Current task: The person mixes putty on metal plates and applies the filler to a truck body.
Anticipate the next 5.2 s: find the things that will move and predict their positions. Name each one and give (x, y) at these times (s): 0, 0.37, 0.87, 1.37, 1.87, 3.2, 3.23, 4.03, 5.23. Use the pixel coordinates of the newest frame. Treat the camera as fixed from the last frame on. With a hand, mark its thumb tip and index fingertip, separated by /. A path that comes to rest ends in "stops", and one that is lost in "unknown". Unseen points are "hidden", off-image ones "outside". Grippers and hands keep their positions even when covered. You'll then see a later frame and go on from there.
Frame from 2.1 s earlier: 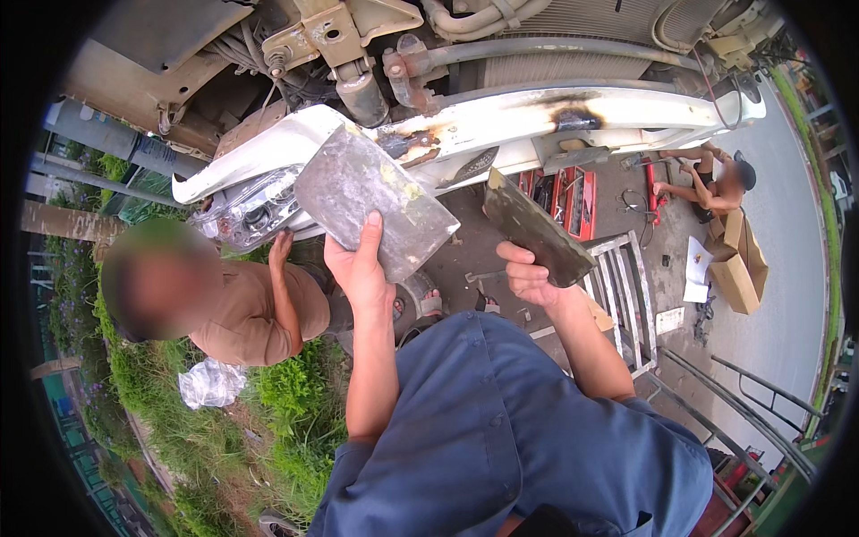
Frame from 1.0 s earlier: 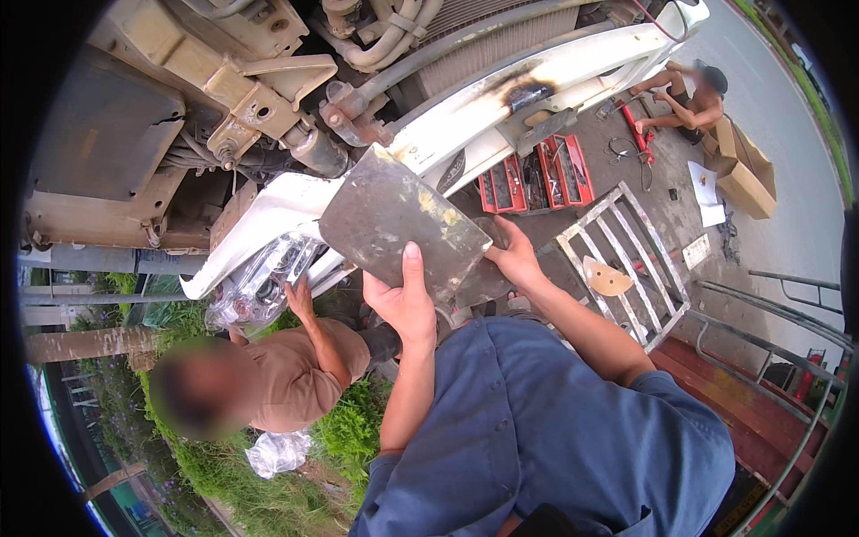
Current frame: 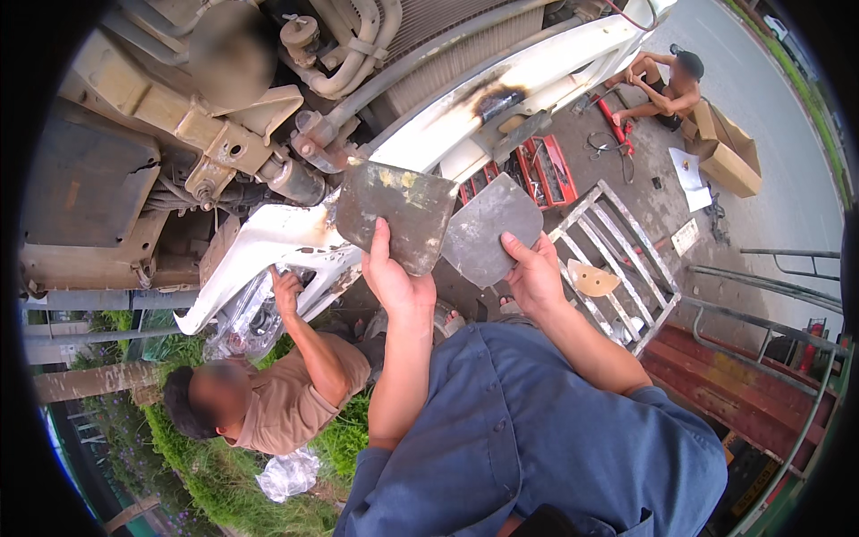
large rectangular metal plate: (396, 216) (382, 228) (379, 256) (423, 253) (413, 292) (440, 258) (440, 262) (418, 292) (428, 295)
smaller dark metal plate: (491, 230) (454, 226) (512, 217) (567, 203) (504, 183) (504, 210) (502, 212) (454, 251) (459, 257)
left hand: (385, 221)/(378, 208) (406, 230)/(384, 223) (401, 264)/(371, 245) (412, 266)/(412, 261) (397, 301)/(392, 303) (385, 301)/(358, 271) (385, 297)/(361, 268) (424, 314)/(422, 311) (381, 275)/(388, 267)
right hand: (512, 230)/(510, 217) (475, 251)/(471, 229) (519, 210)/(525, 209) (571, 227)/(582, 217) (512, 190)/(516, 178) (506, 246)/(505, 218) (505, 248)/(503, 220) (473, 271)/(467, 259) (463, 267)/(455, 251)

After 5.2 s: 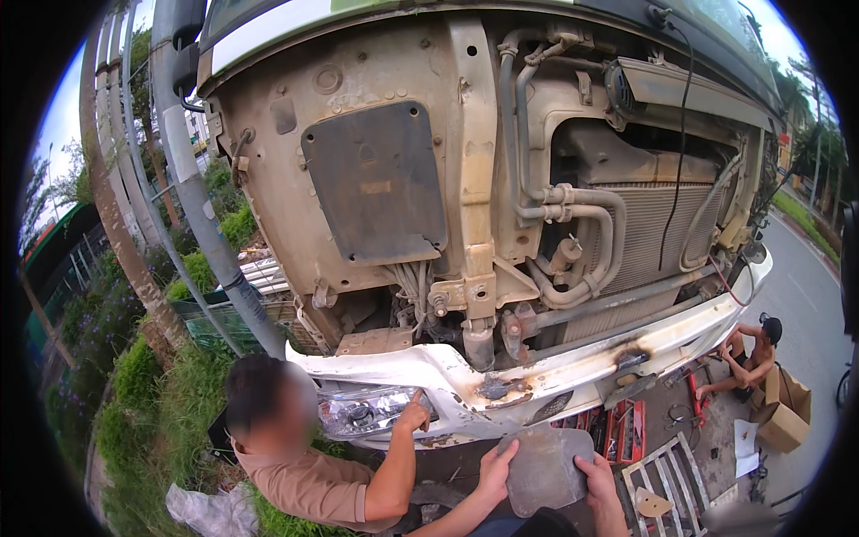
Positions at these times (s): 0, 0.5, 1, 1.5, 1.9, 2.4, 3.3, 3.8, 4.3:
large rectangular metal plate: (541, 471) (523, 464) (469, 475) (459, 484) (459, 482) (459, 481) (452, 480) stops
smaller dark metal plate: (577, 452) (558, 436) (501, 486) hidden hidden hidden hidden hidden hidden
left hand: (516, 442)/(520, 440) (508, 453)/(514, 448) (461, 467)/(457, 460) (387, 419)/(414, 419) (395, 421)/(401, 415) (393, 418)/(399, 412) (445, 482)/(443, 477) (444, 479)/(440, 473) (446, 478)/(436, 470)
right hand: (578, 459)/(575, 448) (560, 445)/(558, 432) outside outside outside outside outside outside outside

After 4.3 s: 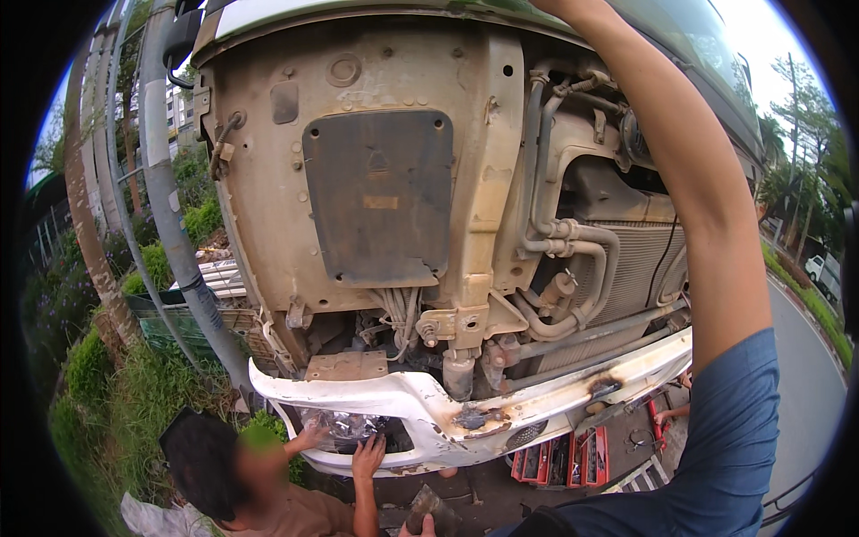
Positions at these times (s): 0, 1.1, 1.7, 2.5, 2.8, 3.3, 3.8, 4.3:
large rectangular metal plate: (431, 510) (433, 498) (488, 399) (599, 439) (602, 435) (582, 438) (582, 433) (573, 427)
smaller dark metal plate: hidden (465, 499) (531, 372) hidden hidden hidden hidden hidden
left hand: (429, 510)/(416, 503) (432, 495)/(406, 481) (463, 389)/(449, 371) outside outside outside outside outside
right hand: outside (619, 9)/(611, 3) (543, 382)/(528, 358) (609, 458)/(614, 460) (612, 454)/(618, 448) (591, 457)/(599, 451) (591, 452)/(601, 444) (584, 444)/(588, 440)

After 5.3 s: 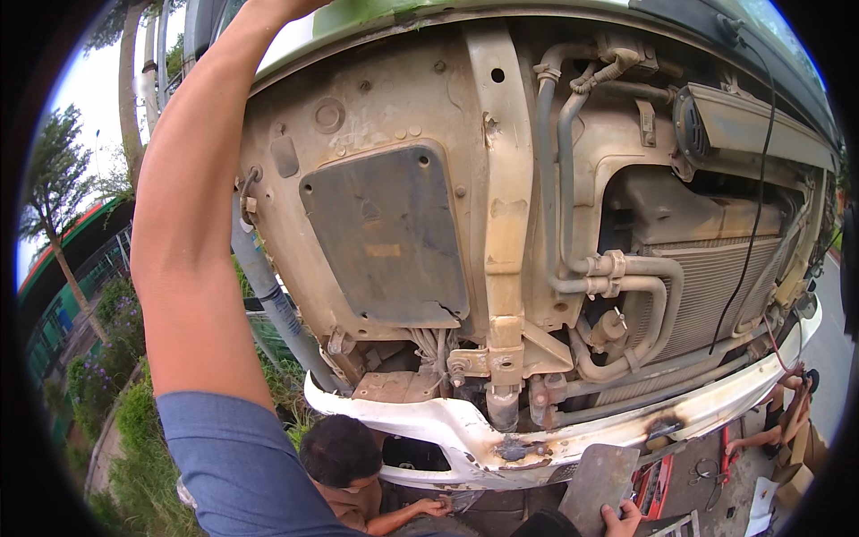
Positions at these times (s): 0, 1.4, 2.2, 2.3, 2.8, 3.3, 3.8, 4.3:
large rectangular metal plate: (599, 487) (600, 485) (602, 502) (602, 503) (613, 524) outside outside outside
left hand: outside outside outside outside (650, 376)/(648, 393) outside outside unknown
right hand: (602, 508)/(612, 501) (606, 503)/(610, 503) (610, 515)/(612, 511) (609, 517)/(612, 512) outside outside outside unknown

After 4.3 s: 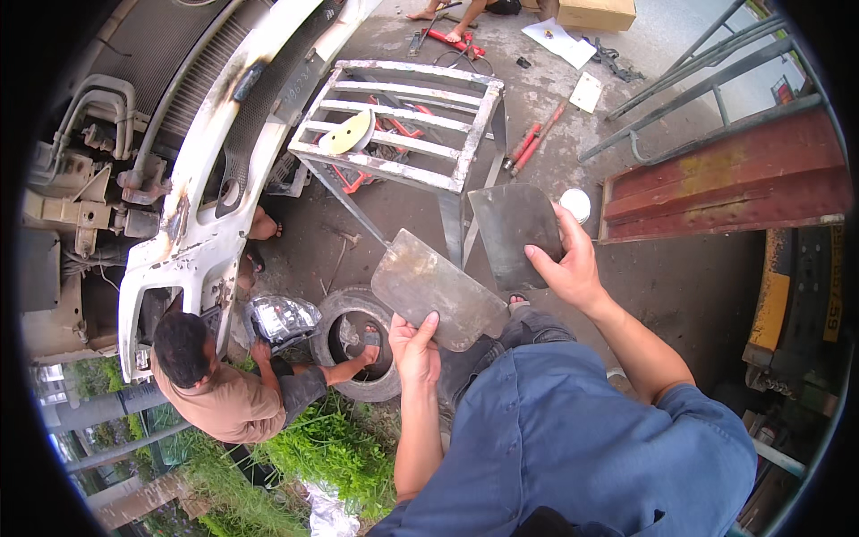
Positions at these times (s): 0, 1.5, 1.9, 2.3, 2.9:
large rectangular metal plate: (438, 291) (510, 343) (496, 272) (496, 279) (477, 301)
smaller dark metal plate: (517, 235) (534, 333) (519, 256) (516, 258) (504, 268)
left hand: (438, 315)/(414, 291) (511, 351)/(508, 342) (498, 282)/(491, 276) (498, 288)/(493, 284) (485, 308)/(478, 307)
right hand: (533, 247)/(539, 220) (584, 318)/(578, 316) (522, 258)/(514, 259) (521, 253)/(514, 254) (505, 263)/(499, 259)

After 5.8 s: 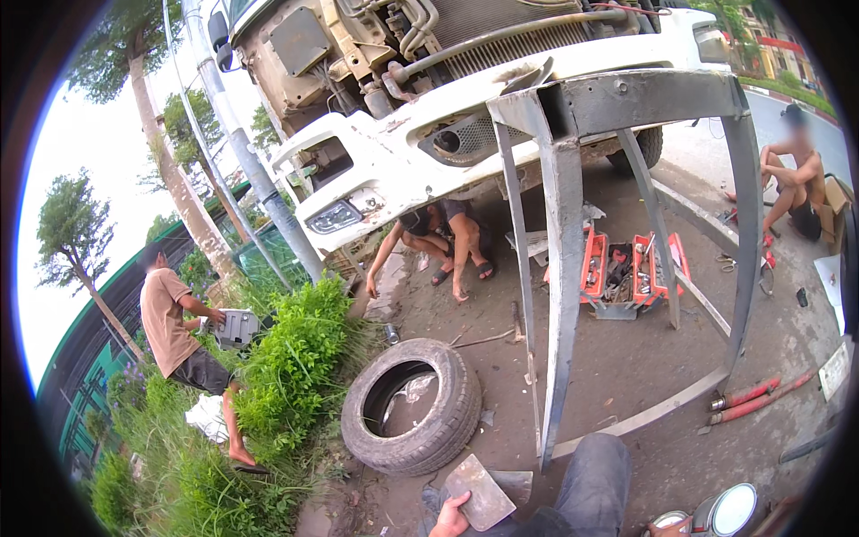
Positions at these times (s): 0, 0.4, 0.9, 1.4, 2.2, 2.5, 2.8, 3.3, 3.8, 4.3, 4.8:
large rectangular metal plate: (479, 493) (481, 492) (472, 481) (550, 499) (602, 515) (627, 531) (613, 510) (592, 493) (588, 494) (593, 493) (604, 488)
smaller dark metal plate: (514, 486) (517, 485) (504, 478) (587, 505) (640, 522) (668, 532) (677, 533) (674, 532) (666, 530) (658, 533) (657, 534)
round white can lid with yellow patch: (671, 526) (671, 526) outside outside outside stops
left hand: (468, 493)/(474, 486) (469, 495)/(476, 485) (461, 481)/(472, 477) (542, 486)/(558, 482) (593, 505)/(609, 504) (619, 516)/(632, 517) (603, 498)/(614, 495) (581, 489)/(590, 480) (578, 488)/(588, 481) (582, 479)/(597, 478) (592, 477)/(608, 475)
right hand: (663, 520)/(693, 516) (661, 522)/(697, 514) outside/(690, 533) outside outside outside/(658, 528) outside/(676, 534) outside/(679, 534) outside/(672, 530) outside/(658, 533) outside/(659, 534)

